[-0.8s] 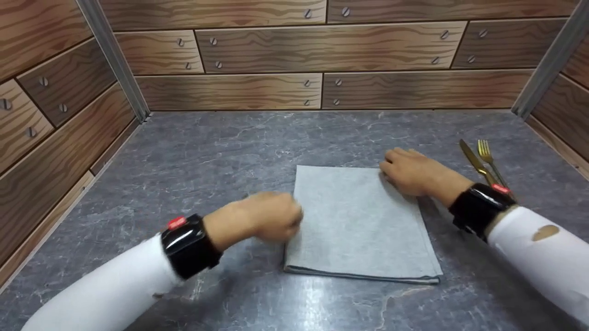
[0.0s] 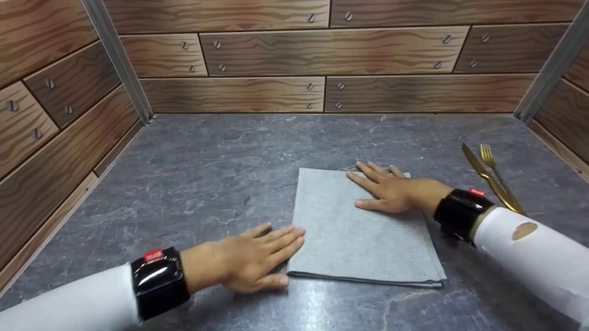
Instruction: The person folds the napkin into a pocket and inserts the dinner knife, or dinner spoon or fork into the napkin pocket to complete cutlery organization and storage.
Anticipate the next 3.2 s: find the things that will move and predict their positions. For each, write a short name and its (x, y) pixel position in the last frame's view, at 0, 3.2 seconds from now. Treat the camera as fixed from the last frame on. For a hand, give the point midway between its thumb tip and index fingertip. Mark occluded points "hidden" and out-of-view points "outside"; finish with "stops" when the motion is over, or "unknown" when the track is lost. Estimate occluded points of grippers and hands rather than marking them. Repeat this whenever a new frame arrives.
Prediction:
right hand: (355, 191) (411, 230)

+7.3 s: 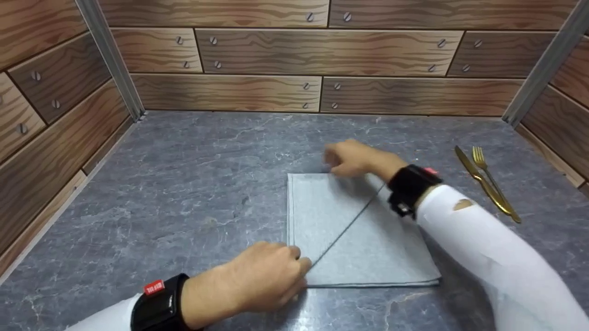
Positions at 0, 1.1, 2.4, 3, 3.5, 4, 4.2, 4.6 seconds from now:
light gray cloth napkin: (355, 229) (345, 203) (329, 218) (330, 218) stops
left hand: (309, 280) (286, 227) (312, 185) (294, 173) (291, 176) (306, 175) (316, 190) (315, 189)

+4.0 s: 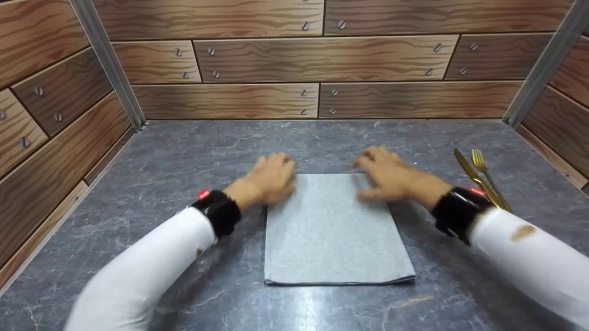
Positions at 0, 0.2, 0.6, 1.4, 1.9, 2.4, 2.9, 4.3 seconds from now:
light gray cloth napkin: (333, 227) (333, 227) (333, 227) (329, 226) (329, 227) (328, 222) (328, 217) (326, 205)
left hand: (305, 181) (314, 196) (313, 195) (284, 274) (304, 269) unknown
right hand: (360, 189) (362, 232) (377, 246) (386, 253) (391, 292) unknown

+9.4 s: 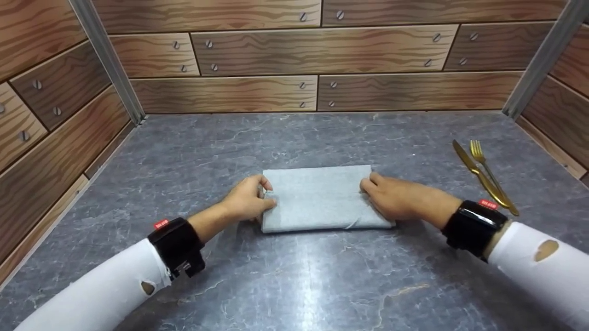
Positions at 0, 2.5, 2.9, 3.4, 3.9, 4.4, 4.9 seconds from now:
light gray cloth napkin: (323, 199) (326, 205) (324, 208) (326, 210) (325, 212) (326, 210) (328, 206)
left hand: (283, 200) (286, 203) (291, 208) (291, 220) (287, 228) (282, 224) (327, 223)
right hand: (374, 199) (372, 197) (371, 203) (379, 206) (381, 206) (378, 205) (377, 212)

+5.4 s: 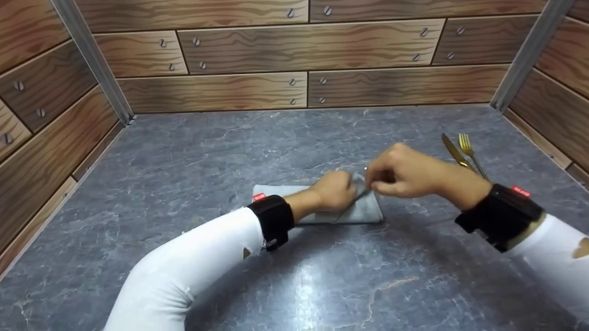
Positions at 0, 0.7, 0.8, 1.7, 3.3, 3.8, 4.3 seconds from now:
light gray cloth napkin: (318, 205) (318, 204) (319, 206) (318, 210) (317, 213) (317, 214) (294, 224)
left hand: (362, 195) (366, 209) (369, 211) (296, 218) (279, 219) (274, 217) (265, 182)

